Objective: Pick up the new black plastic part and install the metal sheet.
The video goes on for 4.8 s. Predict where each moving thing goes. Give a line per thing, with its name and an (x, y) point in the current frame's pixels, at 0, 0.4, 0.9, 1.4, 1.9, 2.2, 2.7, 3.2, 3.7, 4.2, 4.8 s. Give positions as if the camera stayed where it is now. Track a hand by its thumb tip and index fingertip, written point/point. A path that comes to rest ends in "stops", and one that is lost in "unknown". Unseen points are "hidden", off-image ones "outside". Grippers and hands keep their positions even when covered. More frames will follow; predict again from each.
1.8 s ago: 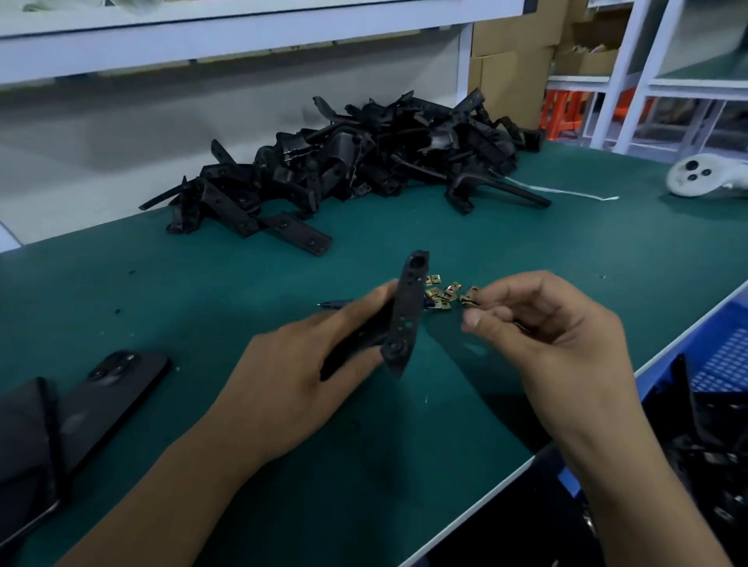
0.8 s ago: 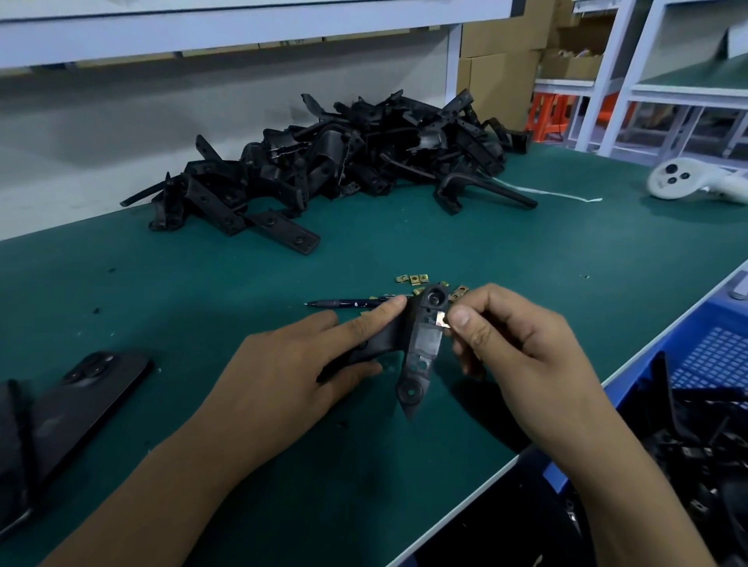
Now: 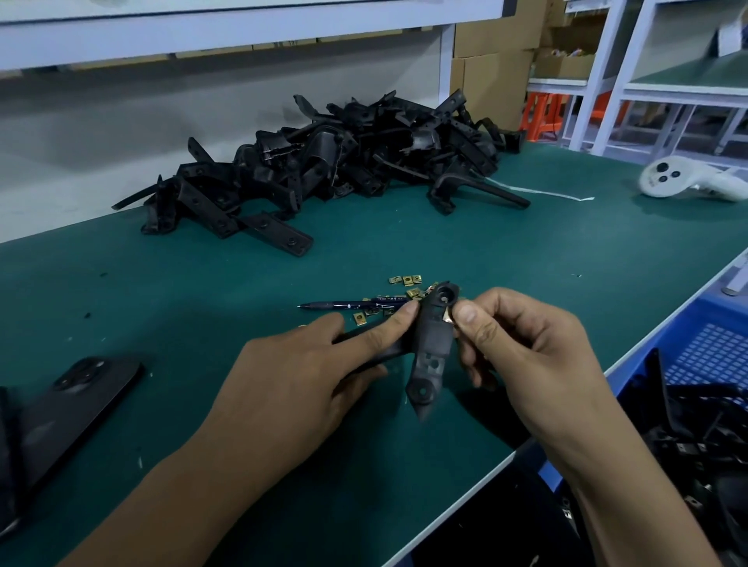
black plastic bracket: (418, 334) (424, 333) (367, 300) (416, 323) (404, 322) (402, 321) (406, 327) (404, 326) (396, 328) (390, 321) (388, 320)
small brass metal clip: (448, 314) (451, 308) (498, 297) (468, 301) (477, 308) (471, 313) (465, 312) (464, 305) (440, 310) (439, 299) (425, 301)
left hand: (380, 367)/(404, 297) (388, 371)/(406, 296) (359, 348)/(349, 271) (385, 365)/(391, 281) (373, 357)/(375, 277) (375, 357)/(375, 277) (378, 358)/(377, 279) (377, 357)/(376, 278) (367, 358)/(370, 280) (364, 361)/(366, 282) (360, 358)/(363, 283)
right hand: (459, 304)/(468, 346) (460, 298)/(465, 336) (502, 287)/(496, 312) (469, 294)/(443, 301) (472, 303)/(450, 317) (466, 302)/(445, 316) (467, 301)/(445, 314) (470, 298)/(446, 312) (450, 300)/(446, 328) (455, 294)/(449, 323) (440, 302)/(428, 318)

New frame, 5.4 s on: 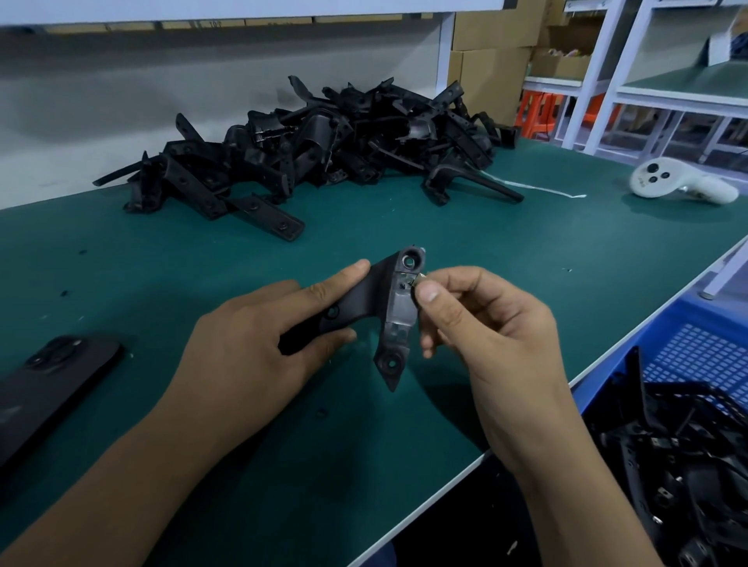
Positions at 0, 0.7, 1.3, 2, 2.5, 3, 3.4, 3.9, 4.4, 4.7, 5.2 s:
black plastic bracket: (381, 299) (379, 319) (393, 365) (390, 373) (387, 375) (388, 369) (382, 327) (412, 300) (325, 278) (330, 282) (332, 286)
small brass metal clip: (416, 281) (418, 309) (434, 350) (425, 355) (421, 362) (426, 351) (415, 314) (453, 298) (342, 238) (347, 243) (351, 248)
left hand: (349, 337)/(359, 260) (341, 347)/(360, 270) (362, 393)/(393, 322) (365, 397)/(400, 325) (364, 396)/(395, 326) (361, 387)/(387, 327) (363, 366)/(373, 283) (347, 329)/(343, 276) (321, 316)/(315, 286) stops
right hand: (426, 291)/(418, 297) (425, 318)/(424, 333) (436, 354)/(400, 311) (423, 361)/(402, 331) (420, 369)/(405, 337) (425, 361)/(406, 331) (400, 333)/(400, 285) (449, 302)/(448, 261) (450, 311)/(448, 291) (448, 305)/(443, 306) (447, 316)/(455, 309)

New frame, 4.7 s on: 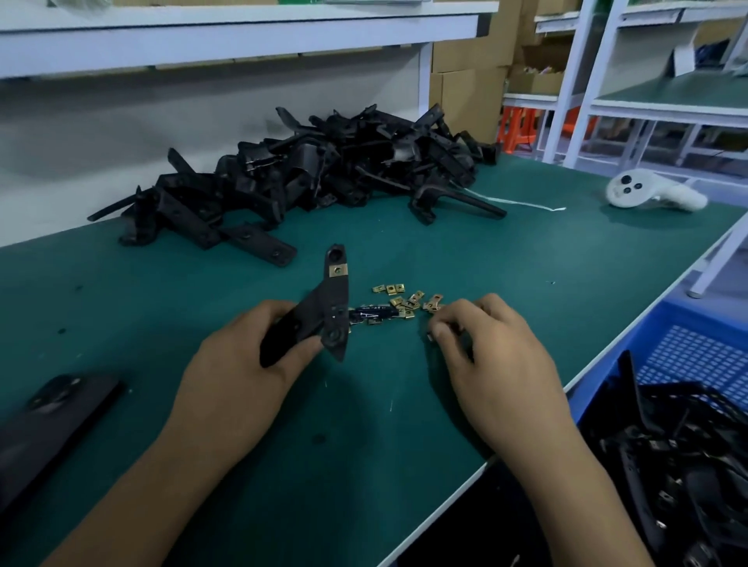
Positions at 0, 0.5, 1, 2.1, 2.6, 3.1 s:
black plastic bracket: (323, 309) (325, 312) (321, 301) (351, 307) stops
small brass metal clip: (338, 270) (341, 275) (325, 262) (368, 283) (369, 283) (374, 284)
small brass metal clip: (431, 336) (444, 332) (363, 360) (329, 389) stops
left hand: (315, 340)/(305, 314) (317, 341)/(306, 316) (359, 367)/(345, 345) (321, 339)/(323, 274) (322, 342)/(326, 278) (328, 343)/(331, 279)
right hand: (437, 325)/(433, 325) (437, 335)/(444, 328) (365, 376)/(369, 345) (398, 335)/(387, 326) (397, 334)/(386, 324) (397, 336)/(384, 334)

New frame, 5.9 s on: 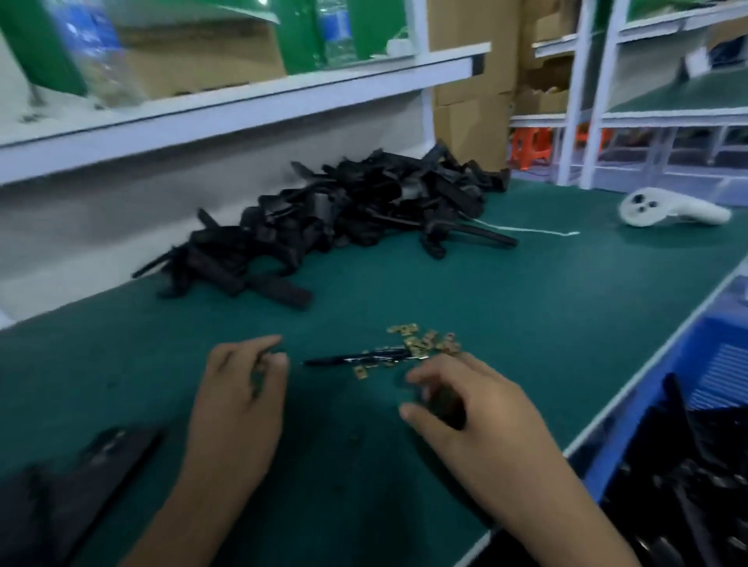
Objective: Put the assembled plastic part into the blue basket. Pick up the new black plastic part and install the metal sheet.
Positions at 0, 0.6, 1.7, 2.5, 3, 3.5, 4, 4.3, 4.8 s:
black plastic bracket: (280, 291) (282, 289) (262, 345) (327, 401) (377, 390) (377, 391) (375, 394) (370, 393) (384, 393)
small brass metal clip: hidden (341, 437) (405, 366) (381, 381) (392, 362) (397, 364) (395, 365) (388, 366) (399, 365)
left hand: (268, 352)/(271, 339) (297, 289)/(281, 271) (290, 399)/(267, 348) (375, 441)/(355, 390) (403, 442)/(370, 377) (409, 443)/(372, 377) (411, 445)/(376, 381) (407, 443)/(369, 382) (415, 439)/(380, 378)
right hand: (398, 408)/(414, 380) (349, 445)/(352, 414) (421, 358)/(421, 359) (396, 380)/(391, 374) (408, 354)/(406, 354) (410, 357)/(409, 359) (409, 355)/(407, 356) (404, 359)/(402, 361) (412, 355)/(411, 359)

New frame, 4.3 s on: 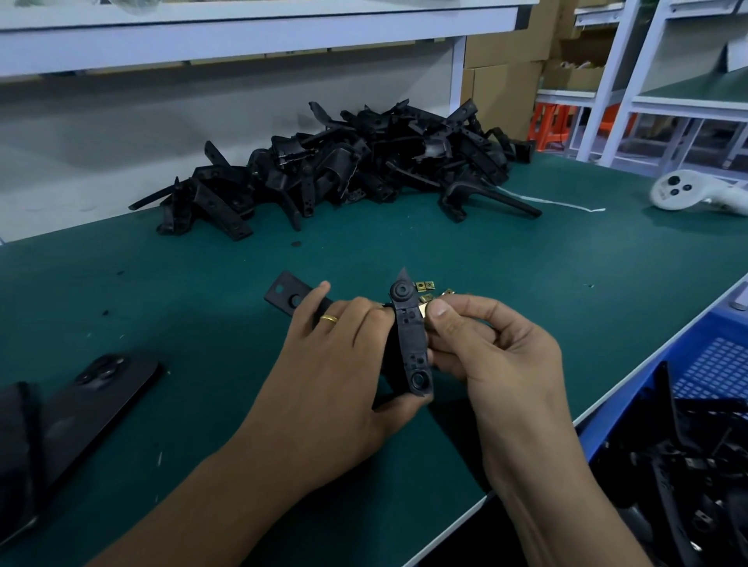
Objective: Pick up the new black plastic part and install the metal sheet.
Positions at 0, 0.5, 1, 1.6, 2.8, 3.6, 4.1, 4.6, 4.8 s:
black plastic bracket: (397, 338) (412, 339) (407, 332) (367, 327) (370, 321) (377, 323) (390, 323) outside hidden
small brass metal clip: (423, 310) (435, 310) (427, 306) (374, 300) (378, 292) (385, 294) (400, 296) (707, 310) hidden
small brass metal clip: hidden hidden hidden hidden (439, 318) (411, 334) (406, 342) outside hidden
left hand: (428, 393)/(390, 331) (437, 389)/(402, 328) (426, 382)/(391, 325) (415, 363)/(377, 332) (413, 366)/(378, 314) (414, 371)/(374, 318) (418, 378)/(378, 312) unknown
right hand: (435, 308)/(434, 309) (444, 304)/(442, 308) (438, 308)/(436, 312) (489, 308)/(479, 296) (445, 327)/(432, 314) (417, 322)/(417, 353) (408, 323)/(416, 356) (678, 286)/(663, 301) (582, 288)/(574, 296)

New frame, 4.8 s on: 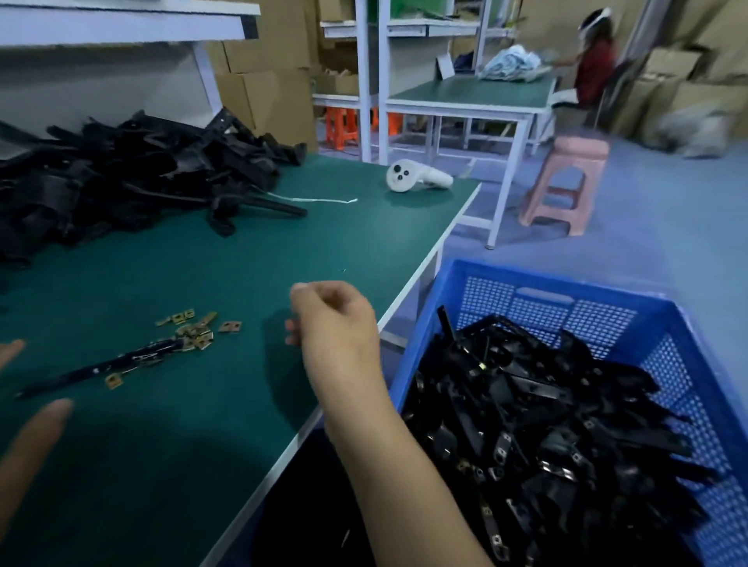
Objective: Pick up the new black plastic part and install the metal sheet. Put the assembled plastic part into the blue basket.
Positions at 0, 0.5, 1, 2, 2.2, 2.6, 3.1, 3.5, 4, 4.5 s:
black plastic bracket: outside outside outside outside outside (13, 405) (43, 402) (49, 406) (53, 424) outside
small brass metal clip: (230, 326) (230, 326) (232, 333) (235, 347) (234, 342) (214, 324) (154, 353) (153, 360) (131, 378) (89, 353)
right hand: (301, 282)/(300, 290) (211, 347)/(214, 312) (221, 339)/(224, 329) (228, 329)/(228, 327) (228, 330)/(232, 329) (213, 328)/(199, 321) (150, 360)/(138, 359) (143, 368)/(134, 368) (130, 381)/(136, 385) (223, 345)/(226, 334)

